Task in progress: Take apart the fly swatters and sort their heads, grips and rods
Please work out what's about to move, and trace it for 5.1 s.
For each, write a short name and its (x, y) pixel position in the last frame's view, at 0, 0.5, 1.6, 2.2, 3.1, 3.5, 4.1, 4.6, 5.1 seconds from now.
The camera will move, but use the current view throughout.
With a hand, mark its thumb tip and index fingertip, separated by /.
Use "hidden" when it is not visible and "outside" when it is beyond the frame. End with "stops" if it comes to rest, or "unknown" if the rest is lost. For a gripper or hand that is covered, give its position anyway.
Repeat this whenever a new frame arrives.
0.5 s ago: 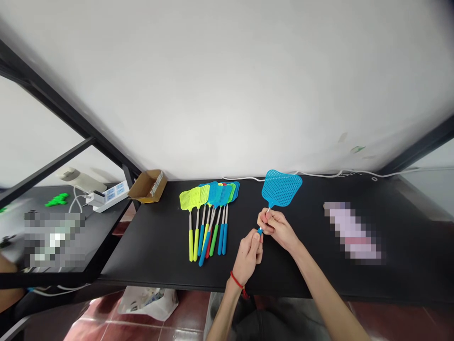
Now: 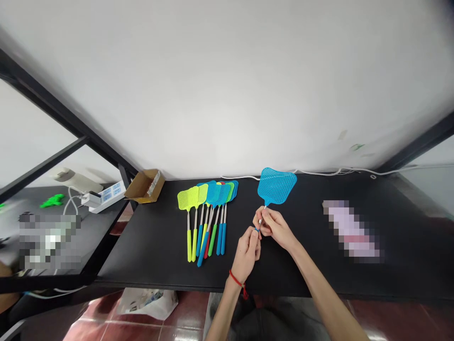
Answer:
blue fly swatter head: (276, 186) (279, 185) (291, 178) (267, 198) (222, 198) (234, 199) (265, 213) (268, 217) (271, 221)
blue swatter grip: (255, 233) (260, 235) (249, 233) (251, 242) stops
metal swatter rod: (262, 218) (265, 218) (277, 227) (284, 253) (281, 254) (284, 252) (288, 237) (288, 237) (295, 233)
left hand: (257, 231)/(259, 243) (260, 233)/(259, 246) (251, 231)/(251, 229) (249, 225)/(249, 221) (235, 209)/(242, 216) (244, 211)/(250, 220) (270, 229)/(262, 209) (273, 233)/(259, 201) (275, 236)/(261, 204)
right hand: (262, 210)/(261, 221) (266, 208)/(267, 222) (281, 200)/(282, 214) (275, 222)/(273, 235) (261, 230)/(267, 246) (267, 225)/(272, 241) (285, 211)/(276, 216) (283, 213)/(274, 212) (287, 214)/(282, 207)

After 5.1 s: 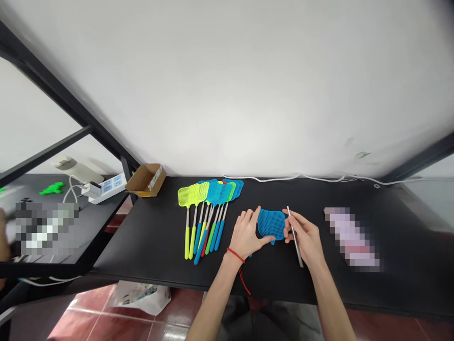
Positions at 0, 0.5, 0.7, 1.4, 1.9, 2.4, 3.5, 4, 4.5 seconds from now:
blue swatter grip: (250, 252) (250, 252) (250, 252) (250, 252) (250, 252) (250, 252) (250, 252) (250, 252) (257, 239)
metal swatter rod: (295, 237) (296, 239) (297, 238) (295, 239) (286, 246) (285, 248) (292, 249) (311, 246) (310, 245)
left hand: (275, 239)/(262, 206) (268, 227)/(260, 213) (257, 221)/(257, 219) (255, 225)/(250, 230) (265, 218)/(269, 217) (263, 219)/(264, 224) (257, 222)/(261, 220) (257, 237)/(249, 234) (251, 235)/(248, 236)
right hand: (289, 217)/(284, 210) (290, 217)/(287, 215) (290, 217)/(285, 218) (286, 218)/(280, 216) (270, 223)/(263, 233) (269, 228)/(259, 233) (279, 230)/(271, 239) (300, 226)/(296, 229) (301, 225)/(298, 226)

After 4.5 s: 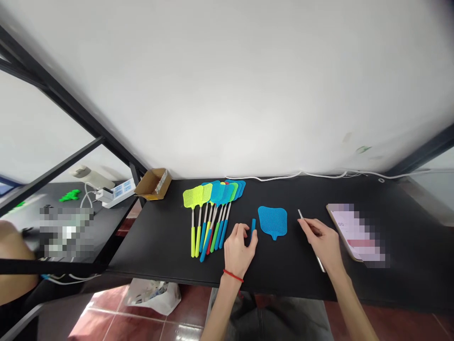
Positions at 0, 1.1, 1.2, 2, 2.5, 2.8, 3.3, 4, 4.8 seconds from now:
blue fly swatter head: (273, 221) (274, 212) (276, 208) (282, 199) stops
blue swatter grip: (253, 232) (264, 226) (267, 223) (278, 228) stops
metal swatter rod: (311, 241) (304, 225) (305, 223) (302, 205) (304, 209) (307, 213) stops
blue fly swatter head: (217, 193) (217, 193) (217, 193) (217, 193) (213, 182) (276, 187) (285, 186) (299, 179) (303, 170)
blue swatter grip: (206, 246) (206, 246) (206, 246) (208, 227) (207, 230) (254, 232) (258, 227) (256, 242) (268, 222)
metal swatter rod: (214, 218) (214, 218) (214, 218) (214, 218) (209, 213) (261, 217) (267, 214) (272, 215) (292, 216)
left hand: (253, 233)/(250, 234) (274, 227)/(270, 217) (276, 223)/(272, 213) (211, 232)/(211, 230) (209, 230)/(212, 230) (254, 230)/(257, 235) (260, 227)/(261, 235) (259, 228)/(261, 242) (268, 217)/(267, 212)
right hand: (302, 221)/(299, 223) (298, 210)/(300, 210) (299, 208)/(300, 208) (299, 201)/(302, 199) (291, 199)/(288, 198) (258, 215)/(253, 219) (261, 215)/(260, 224) (273, 206)/(270, 215) (287, 201)/(291, 214)

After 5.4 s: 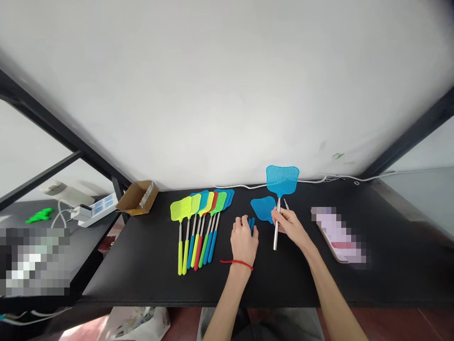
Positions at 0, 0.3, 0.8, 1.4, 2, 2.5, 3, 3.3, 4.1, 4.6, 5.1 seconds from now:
blue swatter grip: (253, 226) (246, 219) stops
blue fly swatter head: (282, 180) (276, 182) (250, 195) (240, 203) (240, 201) (226, 197) (259, 206) (266, 206) (271, 206) (267, 211) (267, 211)
blue swatter grip: (249, 225) (244, 218) (241, 225) stops
metal swatter rod: (277, 224) (276, 227) (274, 240) (274, 246) (276, 249) (285, 243) (309, 224) (300, 221) (297, 212) (292, 207) (292, 207)
left hand: (252, 227)/(249, 218) (247, 217)/(243, 209) (243, 207)/(251, 215) (254, 214)/(255, 225) (254, 213)/(258, 220) (238, 206)/(241, 212) (272, 218)/(247, 200) (275, 218)/(254, 199) (275, 216)/(263, 205) (204, 247)/(203, 247) (202, 243)/(203, 241)
right hand: (272, 211)/(277, 223) (268, 214)/(274, 226) (260, 226)/(270, 238) (256, 222)/(254, 233) (255, 221)/(260, 235) (270, 217)/(275, 232) (302, 203)/(295, 203) (295, 208)/(293, 197) (293, 206)/(293, 204) stops

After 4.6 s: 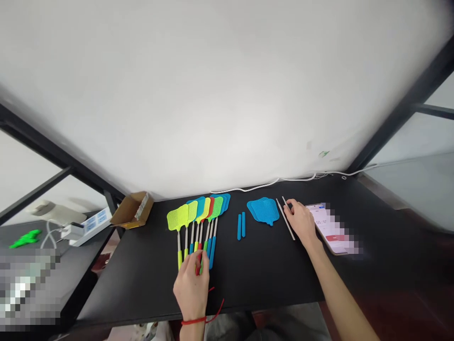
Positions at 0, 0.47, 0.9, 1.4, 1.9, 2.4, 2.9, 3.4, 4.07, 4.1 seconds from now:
yellow-green fly swatter head: (176, 219) (176, 219) (176, 219) (174, 220) (175, 206) (242, 193) (251, 193) (254, 192) (269, 181) (269, 180)
yellow-green swatter grip: (179, 260) (179, 260) (179, 260) (178, 259) (178, 261) (240, 250) (244, 241) (248, 242) (247, 277) (244, 274)
metal swatter rod: (179, 241) (179, 241) (179, 241) (178, 242) (178, 237) (242, 225) (249, 226) (253, 226) (267, 229) (268, 229)
left hand: (203, 254)/(202, 254) (201, 251)/(202, 249) (208, 249)/(210, 249) (179, 256)/(180, 261) (183, 254)/(180, 256) (245, 242)/(244, 242) (249, 244)/(253, 247) (252, 242)/(255, 256) (249, 258)/(256, 274) (246, 257)/(254, 272)
right hand: (286, 206)/(286, 204) (285, 207)/(286, 205) (285, 208)/(287, 204) (287, 207)/(288, 205) (289, 206)/(287, 203) (241, 220)/(242, 230) (245, 220)/(247, 232) (249, 220)/(252, 231) (265, 204)/(269, 217) (266, 203)/(270, 216)

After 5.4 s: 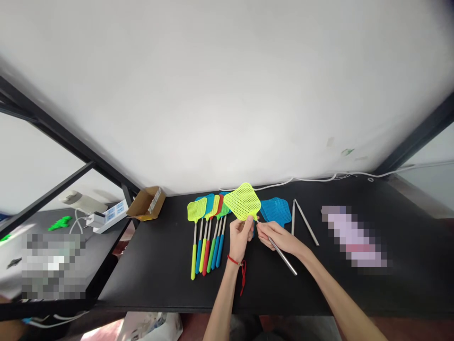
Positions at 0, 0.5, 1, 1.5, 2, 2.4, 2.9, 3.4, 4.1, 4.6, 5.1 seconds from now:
yellow-green fly swatter head: (243, 202) (241, 205) (239, 205) (237, 206) (217, 204) (238, 202) (277, 209) stops
metal swatter rod: (279, 251) (272, 251) (272, 252) (281, 252) (287, 257) (291, 232) (326, 222) (318, 213) (313, 207) (316, 214) (316, 214)
yellow-green fly swatter: (195, 235) (195, 235) (195, 235) (195, 235) (195, 235) (195, 235) (195, 235) (195, 235) (194, 234) (186, 233) (226, 227)
left hand: (251, 218)/(256, 226) (254, 221)/(256, 225) (251, 219)/(256, 225) (249, 218)/(255, 222) (232, 214)/(237, 217) (251, 215)/(254, 223) (282, 215)/(283, 229) (266, 230)/(265, 243) (194, 246)/(194, 249) (189, 244)/(187, 249) (227, 240)/(225, 244)
right hand: (257, 223)/(267, 239) (256, 225)/(261, 237) (254, 226)/(262, 239) (254, 225)/(262, 237) (255, 230)/(265, 243) (277, 208)/(285, 222) (304, 197)/(311, 211) (300, 202)/(302, 207) (301, 203)/(305, 207) (302, 203)/(305, 207) (304, 200)/(306, 205)

